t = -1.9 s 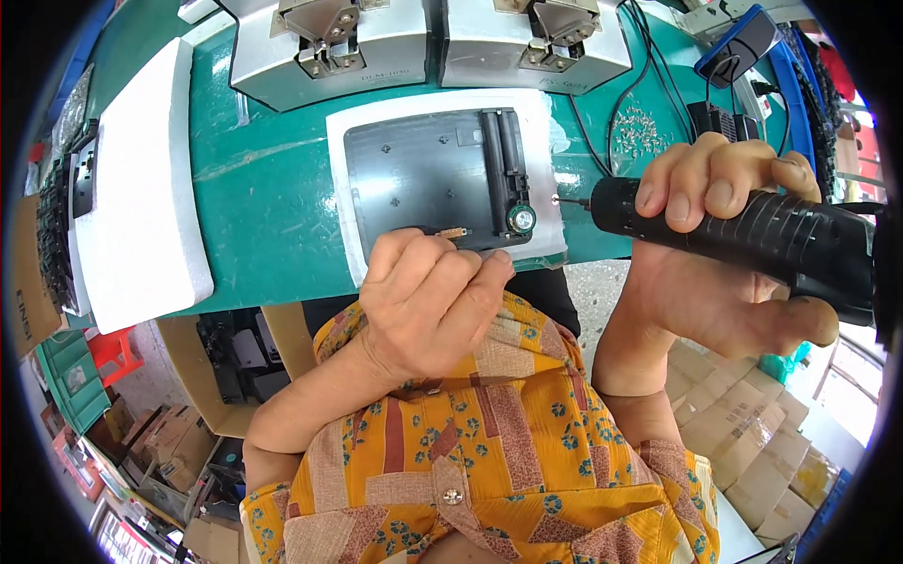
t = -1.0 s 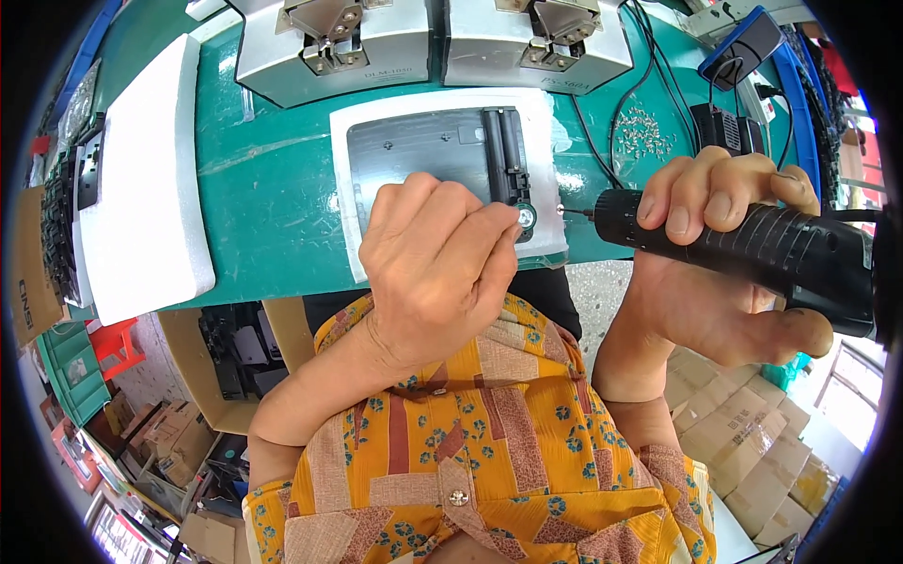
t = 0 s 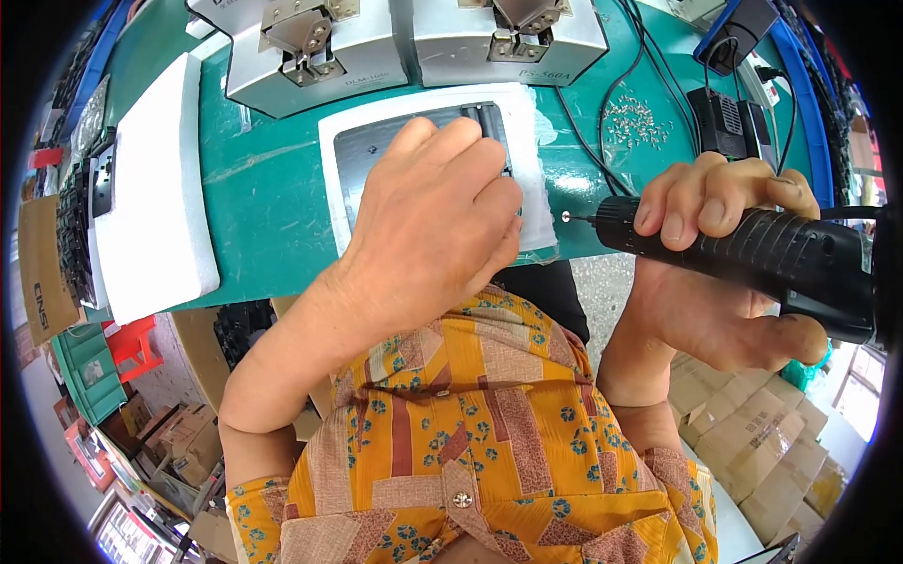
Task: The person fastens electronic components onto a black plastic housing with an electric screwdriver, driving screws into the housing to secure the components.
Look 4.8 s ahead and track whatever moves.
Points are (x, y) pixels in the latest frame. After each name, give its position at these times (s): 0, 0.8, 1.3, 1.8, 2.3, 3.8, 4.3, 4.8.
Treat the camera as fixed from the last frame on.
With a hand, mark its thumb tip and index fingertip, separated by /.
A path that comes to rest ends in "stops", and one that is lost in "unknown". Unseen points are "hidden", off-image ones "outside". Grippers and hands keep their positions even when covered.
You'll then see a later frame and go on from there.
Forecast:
black electric screwdriver: (742, 251) (720, 218) (685, 188) (673, 175) (642, 195) hidden hidden (750, 266)
left hand: (493, 221)/(505, 203) (480, 255)/(510, 230) (483, 251)/(505, 215) (489, 251)/(509, 213) (493, 262)/(504, 221) (518, 256)/(521, 225) (510, 258)/(522, 221) (466, 228)/(499, 210)
right hand: (807, 401)/(794, 173) (824, 400)/(791, 121) (830, 371)/(741, 72) (829, 358)/(712, 49) (713, 478)/(618, 100) unknown

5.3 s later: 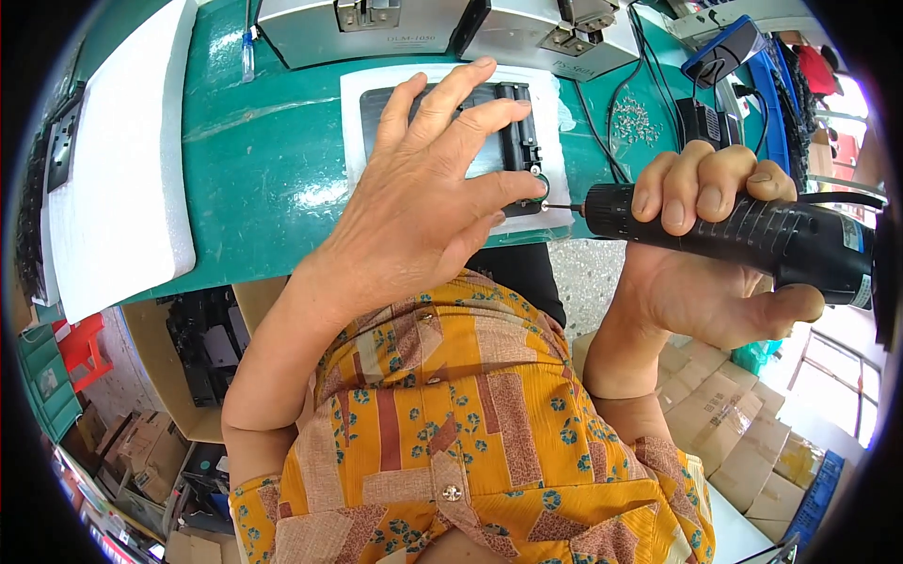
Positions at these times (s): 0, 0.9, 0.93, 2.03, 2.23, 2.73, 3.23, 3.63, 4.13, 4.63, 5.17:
black electric screwdriver: (734, 233) (712, 265) (710, 266) (772, 200) (777, 217) (779, 273) (781, 271) (784, 236) (784, 225) (783, 240) (784, 240)
left hand: (485, 214)/(527, 193) (485, 207)/(524, 192) (485, 207)/(523, 192) (470, 234)/(519, 190) (537, 252)/(579, 170) (609, 254)/(629, 147) (620, 261)/(637, 151) (630, 250)/(647, 141) (638, 248)/(654, 138) (629, 265)/(652, 157) (628, 268)/(655, 164)
right hand: (812, 351)/(776, 181) (748, 443)/(741, 219) (746, 443)/(739, 219) (788, 238)/(758, 154) (782, 242)/(768, 172) (773, 314)/(772, 228) (774, 310)/(770, 224) (786, 278)/(772, 191) (790, 267)/(774, 180) (787, 285)/(776, 197) (785, 290)/(774, 197)

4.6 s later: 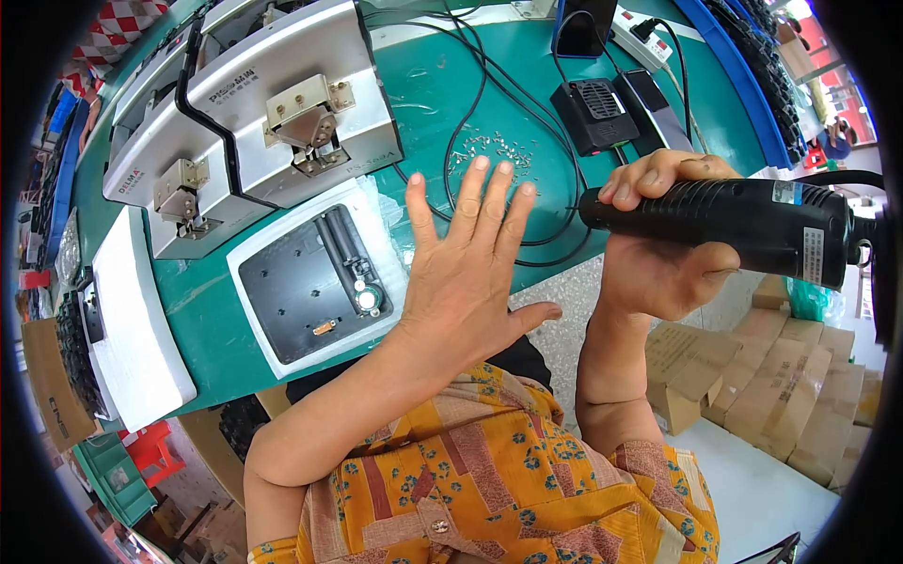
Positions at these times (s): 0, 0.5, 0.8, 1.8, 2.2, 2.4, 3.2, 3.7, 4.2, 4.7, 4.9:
black electric screwdriver: (717, 221) (717, 222) (714, 222) (689, 294) (568, 377) (511, 422) (408, 464) (402, 443) (368, 437) (351, 375) (343, 364)
left hand: (552, 313)/(525, 189) (550, 318)/(529, 195) (541, 331)/(536, 219) (472, 314)/(469, 300) (426, 333)/(418, 323) (400, 358)/(389, 348) (390, 381)/(364, 369) (389, 368)/(360, 354) (376, 368)/(364, 367) (344, 353)/(334, 328) (345, 355)/(335, 327)
right hand: (738, 293)/(690, 158) (738, 301)/(685, 161) (736, 304)/(682, 164) (778, 406)/(705, 228) (719, 511)/(589, 304) outside/(539, 380) outside/(349, 465) outside/(333, 430) outside/(298, 411) outside/(262, 335) outside/(261, 330)

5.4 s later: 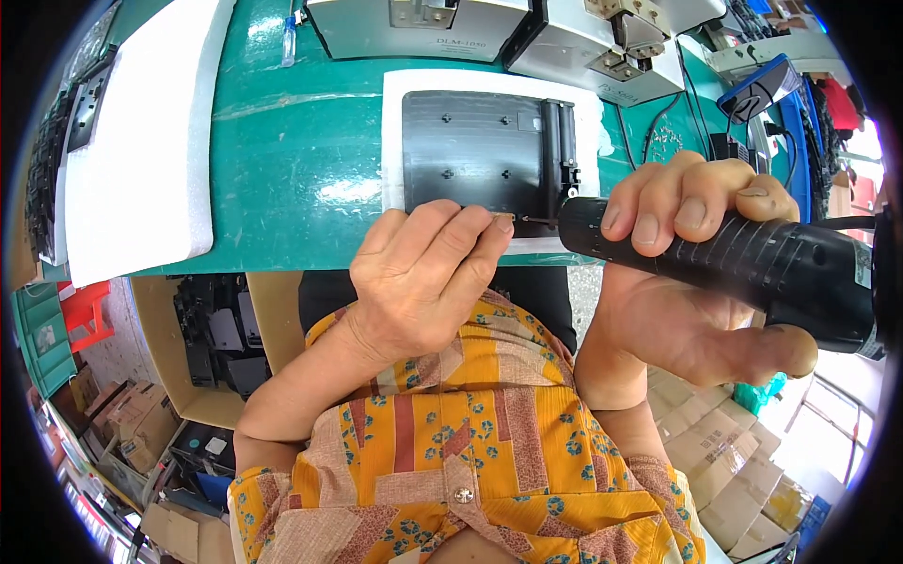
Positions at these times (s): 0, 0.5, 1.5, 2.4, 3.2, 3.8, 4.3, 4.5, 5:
black electric screwdriver: (724, 259) (752, 294) (748, 282) (723, 261) (722, 257) (708, 268) (679, 313) (774, 311) (797, 264)
left hand: (474, 265)/(500, 227) (474, 260)/(495, 221) (477, 264)/(494, 217) (480, 259)/(500, 222) (482, 267)/(501, 224) (478, 273)/(500, 223) (480, 255)/(494, 229) (483, 243)/(501, 220) (476, 238)/(494, 222)
right hand: (798, 406)/(766, 192) (796, 428)/(793, 246) (784, 425)/(786, 238) (779, 414)/(758, 204) (774, 410)/(740, 188) (738, 458)/(709, 204) (574, 417)/(601, 236) (759, 379)/(734, 246) (800, 270)/(793, 227)

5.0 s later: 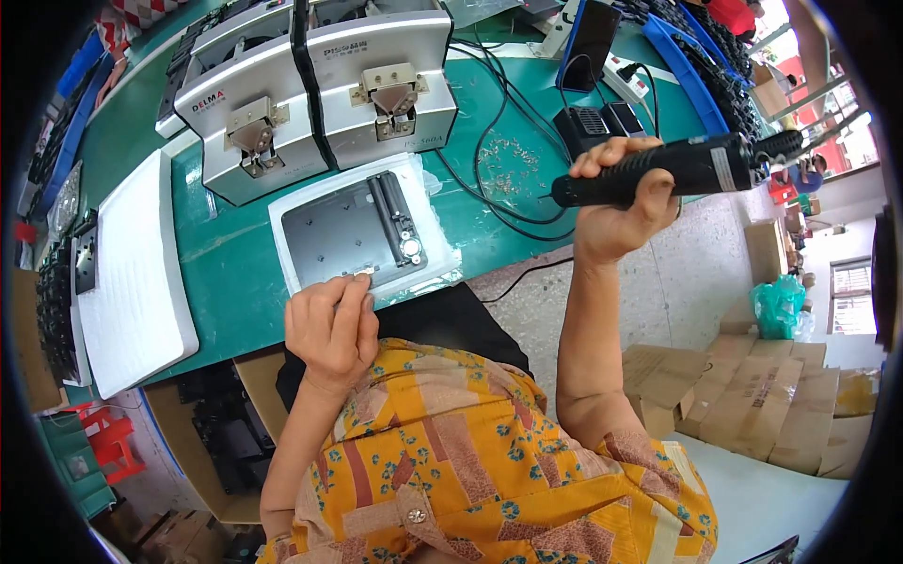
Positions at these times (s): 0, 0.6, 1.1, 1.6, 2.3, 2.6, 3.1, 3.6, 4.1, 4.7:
black electric screwdriver: (656, 172) (642, 238) (513, 277) (497, 296) (468, 305) (457, 320) (434, 299) (392, 250) (378, 247) (353, 251)
left hand: (363, 296)/(362, 280) (401, 329)/(394, 314) (391, 324)/(410, 309) (382, 331)/(404, 324) (387, 339)/(389, 324) (386, 336)/(387, 322) (385, 334)/(381, 320) (373, 328)/(361, 291) (374, 328)/(362, 287) (375, 327)/(362, 298)
right hand: (654, 174)/(637, 143) (745, 302)/(663, 185) (670, 347)/(523, 213) (653, 389)/(519, 240) (615, 412)/(479, 250) (593, 443)/(457, 273) (566, 426)/(429, 250) (538, 371)/(353, 195) (509, 349)/(337, 198) (442, 372)/(323, 211)

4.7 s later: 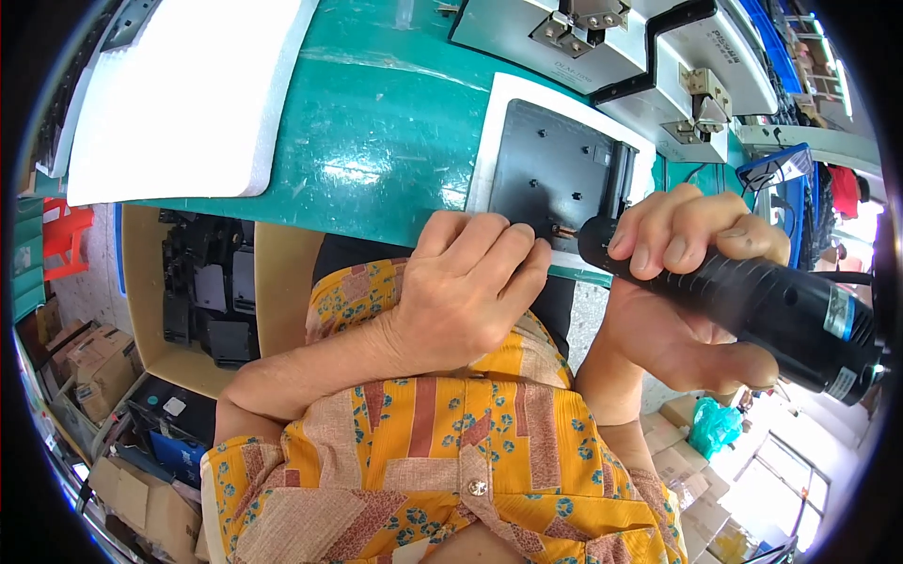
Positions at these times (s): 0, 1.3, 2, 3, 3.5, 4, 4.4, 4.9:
black electric screwdriver: (734, 298) (730, 305) (745, 277) (738, 220) (724, 240) (720, 234) (716, 215) (723, 232)
black plastic housing: (559, 179) (557, 190) (577, 195) (98, 423) (149, 362) (192, 284) (202, 277) (205, 285)
left hand: (519, 282)/(541, 252) (536, 250)/(592, 137) (560, 262)/(592, 129) (109, 411)/(104, 415) (150, 351)/(157, 349) (216, 284)/(168, 289) (226, 258)/(186, 284) (208, 312)/(189, 264)
right hand: (749, 441)/(745, 243) (716, 320)/(717, 261) (738, 297)/(728, 238) (769, 225)/(747, 182) (789, 247)/(762, 217) (791, 238)/(766, 204) (785, 220)/(759, 197) (792, 234)/(761, 209)

